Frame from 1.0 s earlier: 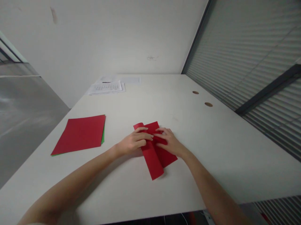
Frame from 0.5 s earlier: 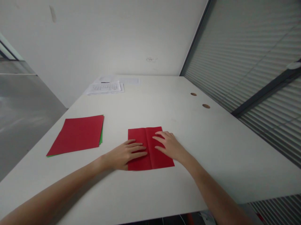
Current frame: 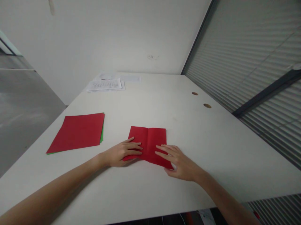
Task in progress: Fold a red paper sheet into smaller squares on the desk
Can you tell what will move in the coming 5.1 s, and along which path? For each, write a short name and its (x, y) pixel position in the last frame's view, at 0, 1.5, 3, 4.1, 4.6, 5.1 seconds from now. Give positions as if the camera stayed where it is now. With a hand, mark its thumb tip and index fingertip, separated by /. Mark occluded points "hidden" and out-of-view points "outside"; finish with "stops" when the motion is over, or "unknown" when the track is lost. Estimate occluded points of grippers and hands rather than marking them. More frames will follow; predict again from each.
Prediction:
red paper sheet: (148, 145) (147, 139) (148, 142) (148, 140) (155, 154) (152, 145)
left hand: (134, 159)/(144, 156) (137, 145)/(138, 140) (135, 141)/(139, 137) (142, 158)/(149, 141) (140, 176)/(148, 153) (137, 147)/(137, 128)
right hand: (166, 168)/(154, 154) (159, 140)/(159, 137) (158, 142)/(157, 138) (159, 153)/(149, 143) (177, 164)/(167, 162) (170, 149)/(168, 139)

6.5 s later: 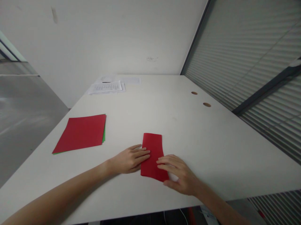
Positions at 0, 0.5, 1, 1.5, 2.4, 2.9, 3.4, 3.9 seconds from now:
red paper sheet: (153, 157) (154, 152) stops
left hand: (143, 167)/(152, 157) (146, 177)/(149, 164) (147, 185)/(154, 159) (152, 190)/(157, 161) (152, 180)/(155, 161) (151, 181)/(153, 160) (151, 179)/(152, 157) (149, 175)/(151, 154)
right hand: (162, 182)/(158, 168) (163, 160)/(158, 160) (164, 146)/(162, 136) (163, 145)/(158, 139) (161, 144)/(158, 140) (160, 144)/(158, 139) (158, 145)/(158, 139) (157, 145)/(158, 140)

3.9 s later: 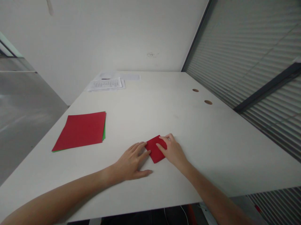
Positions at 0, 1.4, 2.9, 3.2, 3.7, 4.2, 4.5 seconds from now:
red paper sheet: (157, 149) (156, 149) (157, 149) (157, 149) (147, 148) stops
left hand: (150, 173)/(152, 152) (145, 159)/(148, 148) (151, 174)/(157, 156) (152, 174)/(157, 156) (155, 178)/(152, 155) (154, 176)/(152, 154) (154, 175)/(155, 157)
right hand: (159, 143)/(159, 138) (158, 143)/(158, 137) (158, 143)/(158, 138) (162, 147)/(163, 142) (159, 159)/(159, 156) (159, 157)/(162, 156) (159, 159)/(158, 151)

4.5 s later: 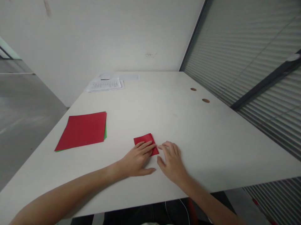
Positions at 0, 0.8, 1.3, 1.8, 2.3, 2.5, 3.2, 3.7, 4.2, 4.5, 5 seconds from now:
right hand: (159, 155)/(158, 148) (161, 159)/(161, 156) (161, 158)/(161, 155) (149, 154)/(148, 138) (154, 153)/(151, 138) (154, 154)/(149, 141) (153, 126)/(158, 138) (156, 127)/(161, 139) (151, 130)/(157, 143) (151, 126)/(156, 140) (148, 127)/(154, 140)

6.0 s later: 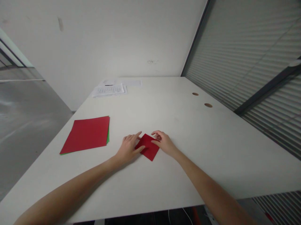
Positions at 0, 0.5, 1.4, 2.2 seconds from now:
red paper sheet: (148, 147) (153, 136) (151, 143) (151, 143)
left hand: (144, 147)/(142, 133) (142, 142)/(142, 132) (142, 138)/(139, 130) (147, 151)/(150, 139)
right hand: (151, 140)/(151, 136) (157, 131)/(161, 131) (162, 127)/(165, 129) (162, 132)/(162, 131)

